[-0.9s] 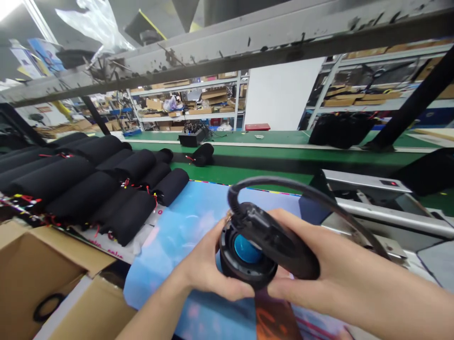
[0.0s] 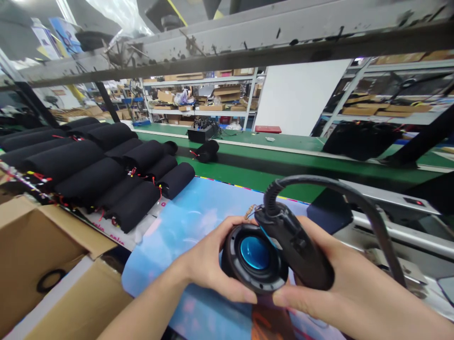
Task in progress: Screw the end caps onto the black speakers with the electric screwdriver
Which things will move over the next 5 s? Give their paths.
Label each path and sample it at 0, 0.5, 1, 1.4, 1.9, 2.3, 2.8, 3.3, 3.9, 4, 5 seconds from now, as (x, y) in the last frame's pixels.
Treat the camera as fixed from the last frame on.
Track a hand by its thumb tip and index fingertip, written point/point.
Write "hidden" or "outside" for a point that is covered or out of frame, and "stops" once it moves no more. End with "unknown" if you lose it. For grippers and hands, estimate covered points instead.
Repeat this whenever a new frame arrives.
black electric screwdriver: (297, 246) (289, 247) (287, 235) (285, 236) (296, 239) (406, 242) hidden hidden hidden hidden hidden
black speaker with blue center: (252, 257) (252, 256) (252, 256) (253, 257) (256, 260) (263, 260) (337, 278) (344, 282) (341, 282) (341, 282) (338, 281)
black end cap ring: (255, 257) (255, 255) (254, 253) (255, 254) (257, 258) (263, 258) (337, 277) (344, 280) (342, 280) (343, 281) (338, 279)
left hand: (251, 332)/(257, 225) (257, 337)/(255, 226) (260, 308)/(242, 210) (270, 314)/(252, 218) (289, 302)/(254, 227) (284, 282)/(257, 225) (374, 328)/(336, 243) outside/(341, 245) outside/(339, 246) outside/(340, 246) (377, 334)/(337, 244)
right hand: (277, 283)/(254, 226) (279, 282)/(257, 245) (273, 282)/(257, 233) (273, 275)/(261, 238) (278, 289)/(264, 238) unknown

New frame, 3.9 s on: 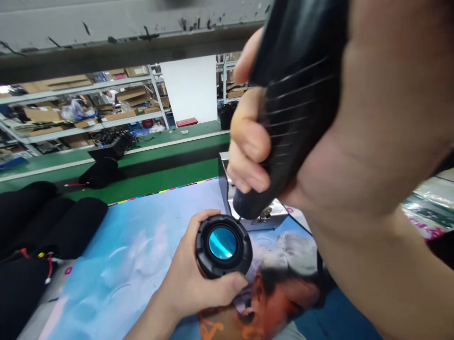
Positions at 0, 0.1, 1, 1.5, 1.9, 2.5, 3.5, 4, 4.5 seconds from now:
black electric screwdriver: (294, 104) (319, 98) (309, 139) hidden (294, 95) (258, 81) hidden hidden hidden
left hand: (250, 277)/(220, 216) (249, 278)/(221, 216) (246, 273)/(219, 216) (246, 276)/(220, 216) (251, 280)/(219, 216) (250, 279)/(219, 217) (249, 286)/(219, 219) (251, 285)/(228, 232) (255, 290)/(232, 236)

